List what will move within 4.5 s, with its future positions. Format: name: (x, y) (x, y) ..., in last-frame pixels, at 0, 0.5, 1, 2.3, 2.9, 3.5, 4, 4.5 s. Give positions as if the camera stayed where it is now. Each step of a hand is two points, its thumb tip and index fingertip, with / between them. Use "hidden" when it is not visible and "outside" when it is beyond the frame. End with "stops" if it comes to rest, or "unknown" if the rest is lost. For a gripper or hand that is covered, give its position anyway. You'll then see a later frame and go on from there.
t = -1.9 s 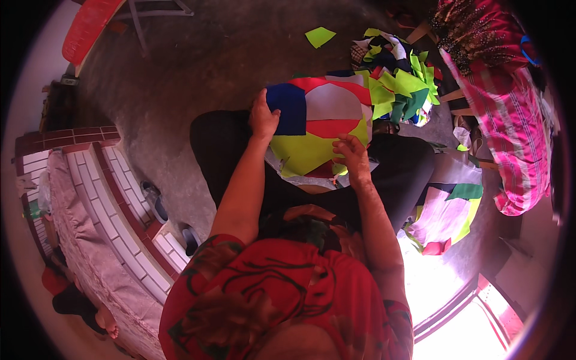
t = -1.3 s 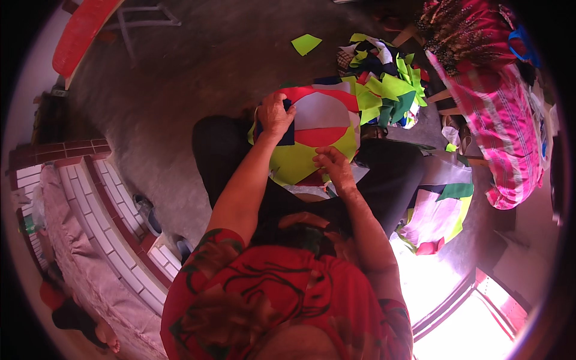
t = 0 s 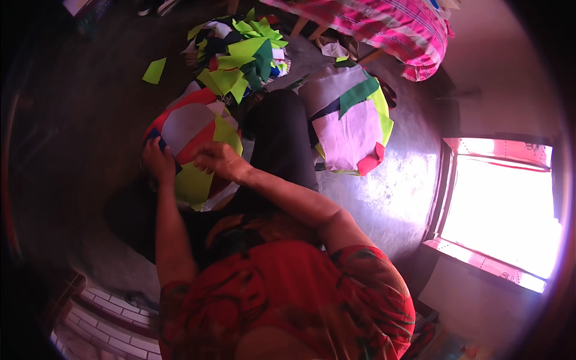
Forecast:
red fabric piece: (371, 160) (371, 160) (381, 160) (190, 135) (178, 119) (180, 119) (174, 121) (174, 121)
left hand: (166, 147)/(157, 137) (164, 147)/(154, 136) (162, 149)/(154, 141) (176, 133)/(173, 130) (167, 130)/(156, 120) (169, 143)/(161, 130) (178, 147)/(167, 131) (183, 151)/(171, 136)
right hand: (200, 160)/(197, 157) (382, 140)/(389, 141) (395, 150)/(396, 153) (208, 110)/(211, 95) (204, 110)/(190, 101) (206, 107)/(201, 94) (199, 133)/(192, 111) (338, 103)/(344, 82)

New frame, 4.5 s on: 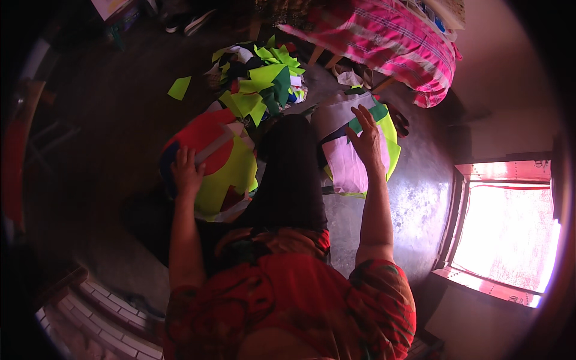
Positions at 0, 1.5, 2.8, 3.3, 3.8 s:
gray jagged fabric piece: (336, 114) (203, 151) (220, 160) (223, 155) (217, 157)
left hand: (202, 165)/(192, 149) (202, 170)/(213, 158) (194, 177)/(190, 166) (195, 170)/(192, 158) (184, 166)/(175, 154)
right hand: (348, 129)/(354, 109) (213, 144)/(206, 140) (244, 141)/(245, 132) (252, 133)/(254, 127) (237, 134)/(237, 121)

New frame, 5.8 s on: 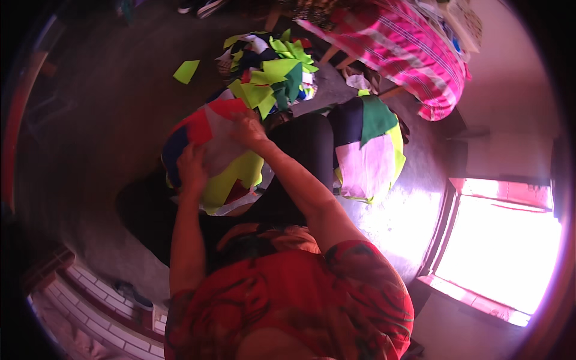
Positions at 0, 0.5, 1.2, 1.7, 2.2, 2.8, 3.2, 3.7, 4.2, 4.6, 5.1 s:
dark green fabric piece: (376, 118) (376, 118) (380, 114) (381, 112) (277, 119) (227, 179) (241, 179) stops
left hand: (207, 165)/(204, 149) (205, 167)/(201, 150) (198, 161)/(194, 148) (198, 160)/(193, 148) (204, 157)/(201, 143) (220, 182)/(221, 170) (227, 180)/(226, 171) (227, 176)/(221, 165) (219, 175)/(214, 169) (220, 181)/(216, 174) (218, 169)/(215, 164)
right hand: (231, 131)/(235, 118) (349, 122)/(358, 111) (366, 130)/(370, 128) (381, 125)/(382, 124) (318, 104)/(312, 98) (246, 152)/(244, 151) (267, 153)/(264, 151) (263, 136)/(264, 134) (251, 148)/(252, 143) (246, 157)/(245, 145) (349, 151)/(355, 139)

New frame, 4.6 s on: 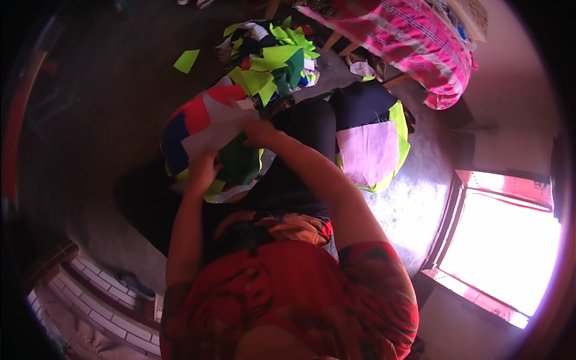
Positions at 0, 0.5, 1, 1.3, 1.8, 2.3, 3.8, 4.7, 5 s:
light pink fabric piece: (368, 153) (368, 153) (368, 153) (376, 151) (383, 127) (199, 161) (205, 164) (206, 157) (209, 159)
left hand: (219, 168)/(215, 161) (216, 156)/(213, 151) (214, 156)/(212, 151) (214, 155)/(212, 150) (216, 152)/(214, 145) (173, 140)/(207, 133) (188, 150)/(180, 143) (198, 159)/(192, 152) (198, 160)/(192, 153)
right hand: (245, 144)/(244, 131) (349, 134)/(355, 122) (344, 152)/(357, 137) (358, 146)/(362, 139) (416, 127)/(403, 110) (245, 104)/(222, 108) (228, 163)/(229, 155) (220, 166)/(220, 154) (309, 110)/(309, 103)

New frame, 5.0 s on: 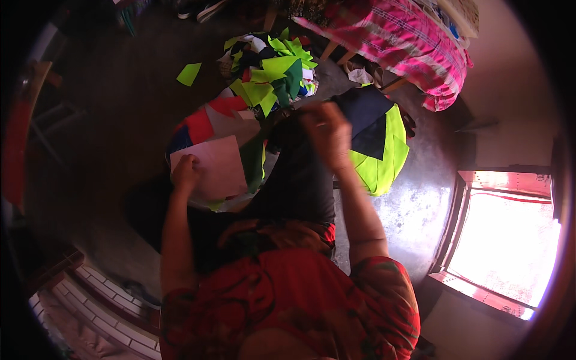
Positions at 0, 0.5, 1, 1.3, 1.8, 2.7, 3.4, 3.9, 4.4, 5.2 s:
dark triangular fabric piece: (371, 142) (371, 142) (363, 140) (364, 145) (358, 107) (204, 137) (196, 136) (198, 134) (193, 131) (187, 135)
left hand: (202, 170)/(197, 162) (201, 169)/(195, 162) (200, 169)/(195, 162) (200, 168)/(195, 162) (205, 163)/(199, 157) (192, 134)/(189, 138) (179, 141)/(171, 134) (178, 138)/(171, 127) (205, 149)/(202, 141) (197, 150)/(197, 144)
right hand: (307, 117)/(307, 110) (366, 138)/(364, 125) (363, 131)/(363, 125) (364, 141)/(365, 132) (374, 97)/(376, 96) (232, 142)/(225, 124) (230, 154)/(223, 140) (230, 154)/(224, 140) (231, 149)/(227, 135) (226, 150)/(222, 137)

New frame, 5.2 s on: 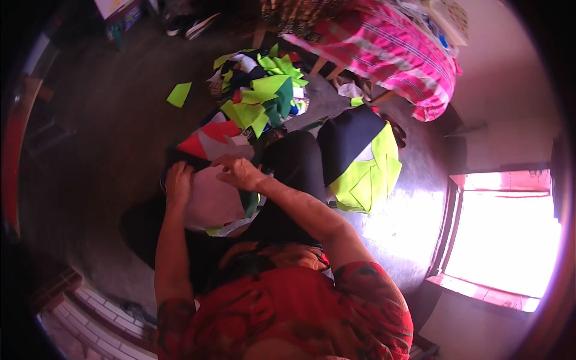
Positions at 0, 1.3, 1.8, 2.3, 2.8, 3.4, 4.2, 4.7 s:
large navy fabric piece: (348, 137) (347, 137) (328, 97) (182, 176) (202, 168) (201, 151) stops
left hand: (191, 177)/(191, 171) (191, 179)/(190, 170) (202, 176)/(200, 167) (187, 180)/(189, 166) (174, 174)/(176, 157) (171, 170)/(160, 159) (175, 171)/(167, 153) (190, 181)/(187, 163)
right hand: (221, 178)/(216, 165) (355, 153)/(354, 148) (353, 103)/(351, 92) (209, 183)/(203, 175) (248, 150)/(238, 143) (242, 160)/(236, 152) (231, 177)/(221, 154) (227, 180)/(219, 155)

